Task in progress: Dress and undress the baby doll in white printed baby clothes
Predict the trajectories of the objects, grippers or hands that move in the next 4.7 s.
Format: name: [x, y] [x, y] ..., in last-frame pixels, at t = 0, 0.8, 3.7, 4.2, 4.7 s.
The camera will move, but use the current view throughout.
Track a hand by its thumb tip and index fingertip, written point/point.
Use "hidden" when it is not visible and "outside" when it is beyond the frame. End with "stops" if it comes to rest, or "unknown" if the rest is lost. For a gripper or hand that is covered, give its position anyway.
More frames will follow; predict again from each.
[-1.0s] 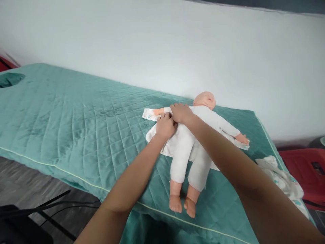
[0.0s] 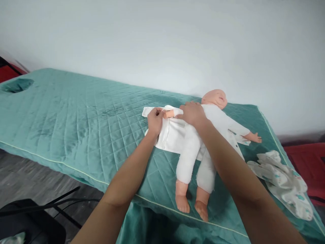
baby doll: [204, 134] [204, 135] [193, 130] [198, 132] [189, 127]
white printed baby shirt: [174, 134] [175, 134] [192, 124] [192, 128] [191, 120]
left hand: [164, 111]/[164, 112] [174, 116]/[174, 120] [191, 144]/[190, 145] [217, 111]/[217, 112] [229, 127]/[232, 126]
right hand: [177, 115]/[181, 111] [176, 114]/[181, 112] [210, 122]/[212, 112] [211, 123]/[211, 114] [206, 129]/[206, 115]

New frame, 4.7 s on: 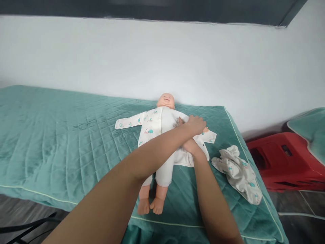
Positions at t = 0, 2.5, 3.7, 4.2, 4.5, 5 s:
baby doll: [162, 132] [160, 136] [158, 137] stops
white printed baby shirt: [158, 126] [170, 134] [158, 131] [156, 135] [155, 133] [160, 132]
left hand: [197, 129]/[200, 127] [184, 128]/[186, 126] [154, 121]/[157, 115] [147, 124]/[154, 118] [137, 150]/[141, 142] [136, 158]/[142, 147]
right hand: [171, 134]/[173, 120] [192, 126]/[187, 118] [170, 128]/[171, 118] [164, 135]/[163, 122] [170, 150]/[169, 137] [181, 158]/[181, 151]

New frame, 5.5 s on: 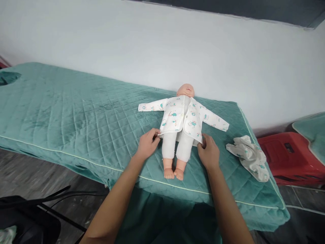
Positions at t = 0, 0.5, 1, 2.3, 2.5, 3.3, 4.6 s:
baby doll: [182, 122] [182, 122] [182, 122] [186, 119] [186, 119] [187, 120] [187, 117]
white printed baby shirt: [183, 117] [182, 116] [181, 116] [188, 112] [187, 111] [188, 112] [189, 109]
white printed baby pants: [250, 157] [250, 157] [250, 157] [250, 157] [250, 157] [250, 157] [244, 150]
left hand: [157, 137]/[160, 135] [157, 136]/[158, 136] [157, 134]/[159, 135] [176, 102]/[182, 104] [176, 102]/[181, 104] [174, 113]/[172, 109] [155, 124]/[153, 122]
right hand: [200, 143]/[200, 134] [195, 107]/[196, 105] [187, 97]/[187, 99] [205, 112]/[205, 113] [208, 108]/[200, 110] [223, 121]/[237, 114] [240, 148]/[246, 143]

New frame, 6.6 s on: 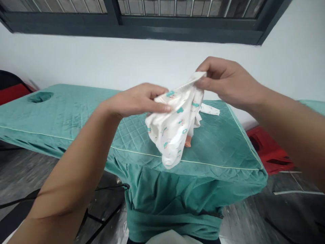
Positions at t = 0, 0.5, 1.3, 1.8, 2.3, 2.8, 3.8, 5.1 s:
baby doll: [185, 125] [185, 125] [185, 125] [185, 125] [185, 125] [185, 125] [185, 112] [185, 105]
white printed baby pants: [175, 121] [174, 124] [178, 123] [178, 124] [188, 122] [192, 127] [181, 144] [183, 125]
left hand: [173, 111]/[170, 110] [183, 108]/[176, 111] [182, 110]/[177, 117] [180, 122]/[183, 120] [187, 120]/[190, 118] [193, 115]/[195, 116] [192, 144]/[189, 141] [186, 113]/[184, 111]
right hand: [195, 82]/[199, 84] [178, 107]/[185, 110] [192, 89]/[185, 104] [187, 101]/[178, 111] [193, 106]/[187, 104] [200, 116]/[196, 112] [189, 144]/[187, 139] [195, 119]/[197, 118]

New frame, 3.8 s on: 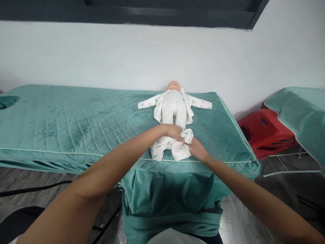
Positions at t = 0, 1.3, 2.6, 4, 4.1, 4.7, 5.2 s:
white printed baby pants: [174, 144] [175, 125] [170, 130] [172, 128] [172, 129] [176, 132] [175, 139]
left hand: [185, 143]/[182, 140] [176, 110]/[174, 108] [166, 113]/[165, 114] [165, 112]/[167, 111] [166, 114]/[167, 113] [174, 129]/[174, 128] [170, 147]/[169, 148]
right hand: [182, 142]/[180, 137] [187, 115]/[189, 113] [169, 115]/[169, 112] [167, 113]/[167, 114] [168, 115]/[170, 117] [172, 126]/[170, 124] [174, 129]/[174, 130]

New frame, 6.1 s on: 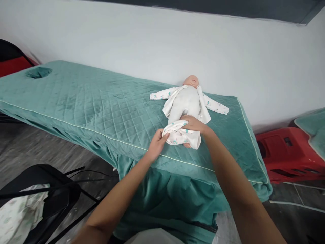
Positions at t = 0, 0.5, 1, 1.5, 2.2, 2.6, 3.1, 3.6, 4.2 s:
white printed baby pants: [181, 134] [178, 132] [176, 128] [179, 127] stops
left hand: [169, 133]/[168, 134] [167, 116]/[167, 116] [167, 111]/[171, 110] [168, 111]/[170, 110] [170, 111]/[171, 111] [172, 96]/[171, 95] [164, 92]/[161, 96] [159, 98]/[156, 99] [172, 96]/[173, 90]
right hand: [179, 127]/[179, 127] [177, 126]/[178, 125] [179, 119]/[181, 121] [180, 114]/[184, 117] [196, 104]/[194, 107] [203, 105]/[205, 105] [200, 106]/[200, 106] [204, 109]/[207, 111] [206, 109]/[206, 107]

